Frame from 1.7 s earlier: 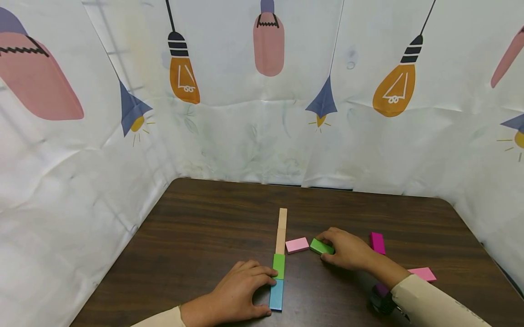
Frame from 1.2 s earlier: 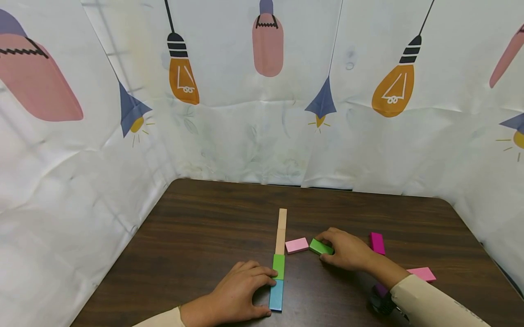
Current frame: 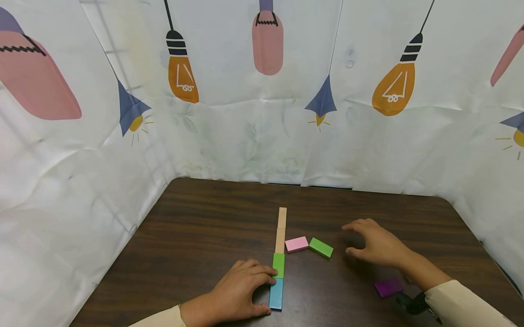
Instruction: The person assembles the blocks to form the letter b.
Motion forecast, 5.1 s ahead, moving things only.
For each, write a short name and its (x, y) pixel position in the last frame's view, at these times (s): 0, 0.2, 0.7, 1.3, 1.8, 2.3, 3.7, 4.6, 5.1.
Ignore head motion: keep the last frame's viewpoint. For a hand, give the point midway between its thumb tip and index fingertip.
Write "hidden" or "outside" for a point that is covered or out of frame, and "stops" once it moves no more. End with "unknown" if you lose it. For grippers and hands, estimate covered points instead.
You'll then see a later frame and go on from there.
magenta block: (377, 241) (377, 241) (377, 241) (377, 242) (378, 243) (368, 247) (350, 266) (341, 270) (339, 271)
right hand: (339, 242) (346, 242) (362, 244) (372, 248) (373, 248) (365, 252) (345, 271) (336, 276) (335, 276)

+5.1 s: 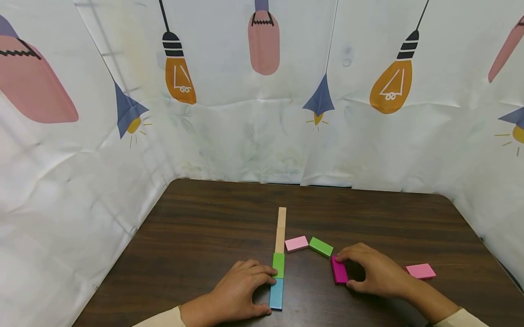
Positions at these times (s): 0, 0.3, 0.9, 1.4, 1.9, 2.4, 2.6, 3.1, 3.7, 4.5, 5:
purple block: (387, 286) (387, 286) (387, 286) (387, 286) (387, 286) (387, 286) (387, 286) (387, 286) (381, 283) (354, 277) (342, 280)
right hand: (335, 275) (334, 276) (333, 276) (333, 276) (353, 273) (370, 281) (376, 285) (380, 292) (374, 289) (347, 284) (334, 287)

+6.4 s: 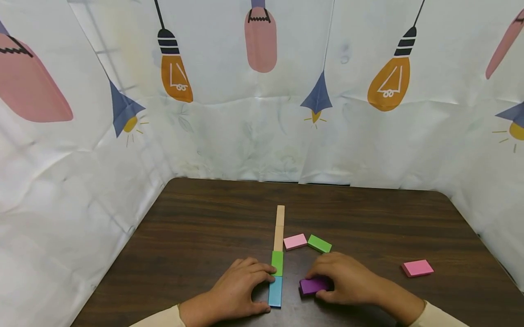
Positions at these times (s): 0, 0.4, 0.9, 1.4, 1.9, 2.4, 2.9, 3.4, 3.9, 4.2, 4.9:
purple block: (314, 285) (307, 288) (301, 290) (297, 294) stops
right hand: (304, 291) (297, 293) (290, 296) (286, 300) (284, 302) (308, 287) (342, 275) (367, 270) (389, 267) (398, 268) (403, 273)

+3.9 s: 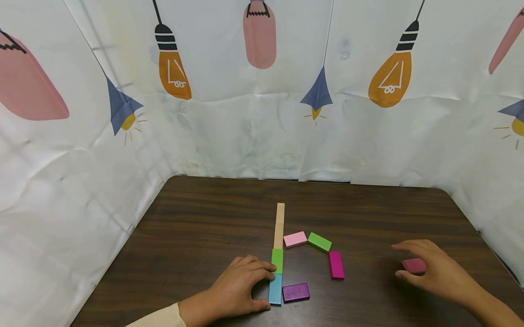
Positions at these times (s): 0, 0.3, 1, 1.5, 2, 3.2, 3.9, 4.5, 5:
bright pink block: (414, 265) (414, 265) (418, 265) (417, 265) (409, 266) (377, 269) (357, 274) (340, 279) (331, 281)
right hand: (390, 265) (399, 266) (403, 271) (408, 272) (402, 273) (369, 274) (347, 281) (330, 285) (320, 287)

